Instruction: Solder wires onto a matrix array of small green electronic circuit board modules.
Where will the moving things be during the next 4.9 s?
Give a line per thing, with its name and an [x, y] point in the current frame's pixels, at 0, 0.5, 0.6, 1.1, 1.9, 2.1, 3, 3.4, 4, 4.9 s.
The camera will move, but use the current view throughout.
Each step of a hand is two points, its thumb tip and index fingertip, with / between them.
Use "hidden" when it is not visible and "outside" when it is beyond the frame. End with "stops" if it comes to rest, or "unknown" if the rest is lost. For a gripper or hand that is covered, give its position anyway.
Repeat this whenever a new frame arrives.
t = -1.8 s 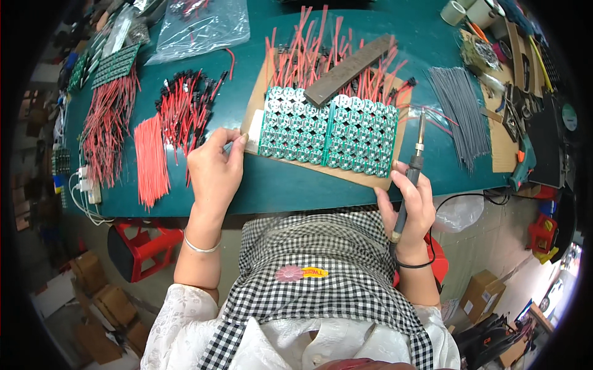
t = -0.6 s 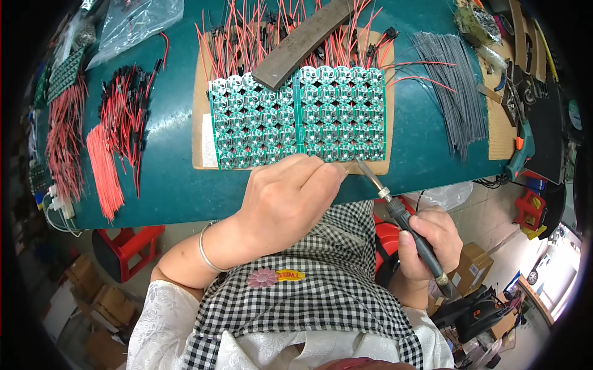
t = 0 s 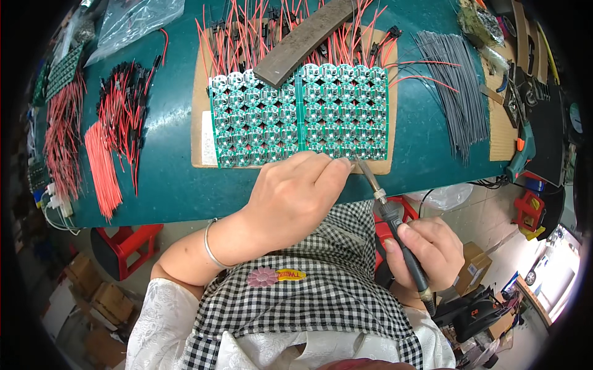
soldering iron with dark handle: [394, 222] [420, 225] [419, 219] [406, 205] [397, 208] [396, 207] [410, 186] [403, 188] [429, 182] [402, 169]
left hand: [336, 173]/[342, 168] [322, 171]/[320, 172] [330, 164]/[329, 163] [331, 161]/[337, 152] [330, 160]/[335, 153] [332, 158]/[336, 154] [328, 144]/[334, 134] [330, 140]/[335, 131] [319, 133]/[325, 127] [331, 123]/[334, 112]
right hand: [384, 238]/[400, 229] [414, 245]/[434, 230] [413, 237]/[434, 223] [399, 216]/[416, 203] [384, 223]/[402, 211] [384, 222]/[401, 209] [404, 198]/[422, 185] [392, 203]/[410, 187] [420, 198]/[442, 183] [390, 183]/[408, 164]

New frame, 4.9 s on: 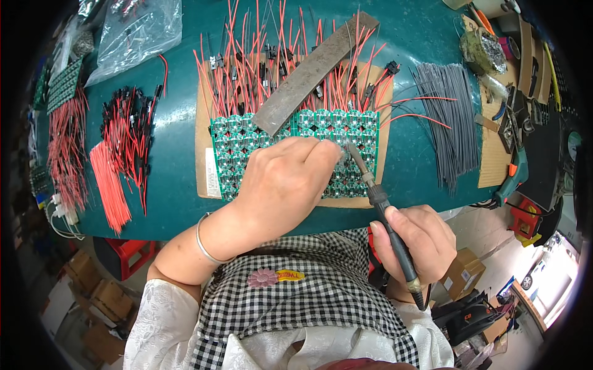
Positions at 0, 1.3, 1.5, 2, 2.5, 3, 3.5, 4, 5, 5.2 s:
soldering iron with dark handle: [385, 210] [391, 195] [390, 193] [415, 196] [407, 181] [419, 168] [429, 167] [413, 190] [414, 186] [424, 190]
left hand: [325, 161]/[328, 153] [326, 148]/[330, 141] [327, 148]/[327, 143] [314, 155]/[318, 148] [316, 149]/[322, 140] [324, 147]/[326, 139] [321, 153]/[318, 149] [310, 166]/[315, 161] [319, 158]/[323, 152] [321, 165]/[322, 162]
right hand: [373, 220]/[389, 209] [380, 204]/[397, 191] [380, 204]/[396, 189] [408, 207]/[426, 189] [401, 193]/[413, 172] [417, 182]/[425, 157] [432, 187]/[438, 159] [412, 207]/[423, 184] [411, 202]/[419, 179] [423, 209]/[432, 183]

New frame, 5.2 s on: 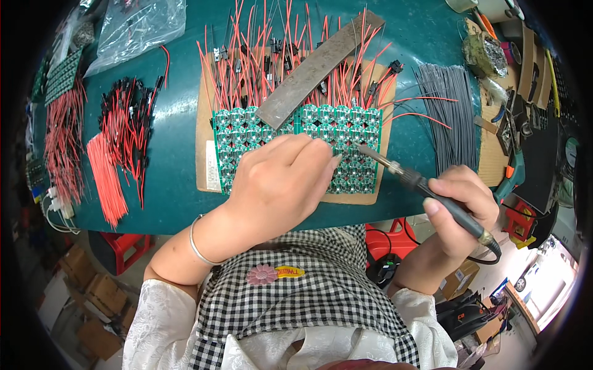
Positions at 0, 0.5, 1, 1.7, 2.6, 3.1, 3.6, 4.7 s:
soldering iron with dark handle: [423, 188] [409, 207] [415, 208] [409, 199] [405, 222] [407, 223] [402, 219] [396, 241]
left hand: [321, 161]/[322, 158] [312, 175]/[318, 171] [314, 174]/[320, 167] [321, 169]/[326, 161] [312, 196]/[320, 190] [316, 188]/[322, 181] [319, 186]/[325, 179] [314, 205]/[316, 203]
right hand: [421, 206]/[431, 181] [410, 222]/[421, 203] [410, 222]/[421, 202] [409, 215]/[418, 194] [404, 236]/[415, 218] [404, 235]/[414, 219] [399, 231]/[408, 213] [393, 250]/[405, 236]

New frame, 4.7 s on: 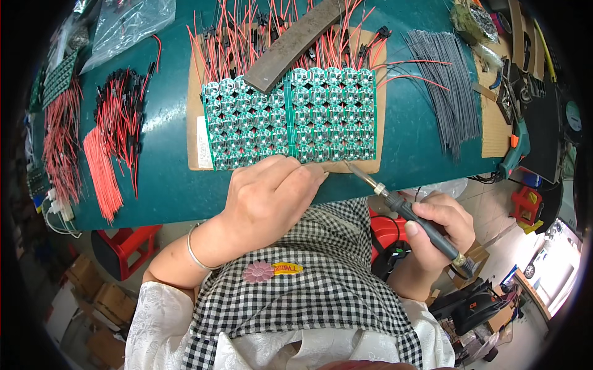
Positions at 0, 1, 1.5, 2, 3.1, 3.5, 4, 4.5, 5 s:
soldering iron with dark handle: [406, 212] [406, 203] [418, 209] [382, 226] [398, 221] [379, 206] [377, 204] [378, 204] [383, 208]
left hand: [313, 178]/[314, 172] [316, 173]/[324, 165] [314, 176]/[317, 171] [304, 183]/[308, 177] [292, 181]/[300, 171] [305, 163]/[311, 154] [308, 160]/[313, 151] [306, 163]/[312, 153] [303, 157]/[302, 158]
right hand: [404, 223]/[416, 205] [405, 217]/[414, 198] [414, 225]/[428, 204] [373, 235]/[393, 228] [385, 236]/[407, 226] [369, 213]/[386, 207] [368, 214]/[384, 205] [369, 215]/[387, 204] [373, 219]/[392, 207]

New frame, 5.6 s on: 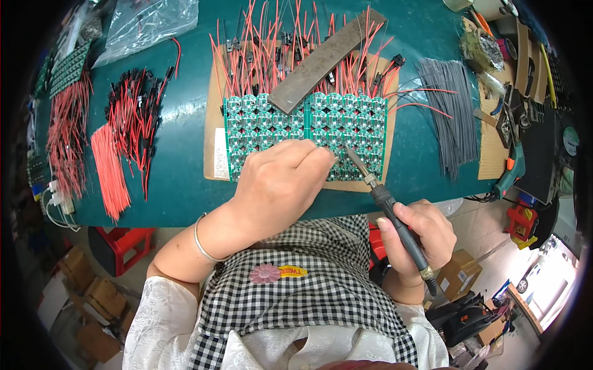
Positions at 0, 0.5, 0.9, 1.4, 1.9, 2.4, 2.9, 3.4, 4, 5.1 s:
soldering iron with dark handle: [389, 208] [379, 207] [408, 208] [392, 191] [382, 190] [409, 178] [386, 171] [389, 173] [396, 161] [403, 156]
left hand: [321, 164]/[324, 160] [324, 162]/[324, 159] [309, 163]/[314, 159] [318, 150]/[322, 143] [320, 147]/[325, 136] [319, 135]/[323, 126] [320, 130]/[328, 120] [316, 130]/[318, 122] [308, 135]/[316, 122] [316, 127]/[326, 116]
right hand: [378, 215]/[397, 208] [369, 216]/[383, 207] [395, 218]/[415, 208] [379, 199]/[400, 189] [371, 201]/[387, 189] [397, 189]/[418, 174] [375, 184]/[394, 169] [382, 184]/[400, 169] [390, 176]/[407, 157] [399, 172]/[408, 148]

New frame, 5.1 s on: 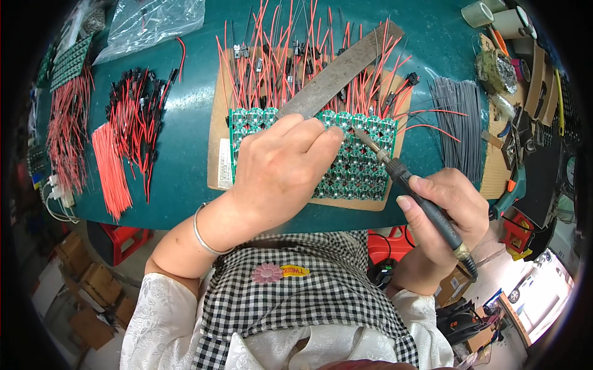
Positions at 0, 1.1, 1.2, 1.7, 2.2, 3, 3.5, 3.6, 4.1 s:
soldering iron with dark handle: [408, 184] [413, 183] [412, 181] [413, 180] [420, 207] [396, 204] [406, 197] [403, 197] [423, 217]
left hand: [323, 144]/[334, 136] [326, 151]/[331, 143] [327, 149]/[330, 142] [329, 149]/[332, 140] [308, 179]/[313, 174] [317, 167]/[323, 159] [320, 163]/[327, 155] [321, 162]/[328, 154] [315, 175]/[310, 177]
right hand: [402, 199]/[413, 179] [409, 198]/[423, 176] [406, 195]/[420, 174] [408, 190]/[421, 167] [416, 223]/[434, 203] [391, 216]/[405, 202] [402, 209]/[414, 191] [400, 211]/[411, 192] [415, 233]/[432, 213]

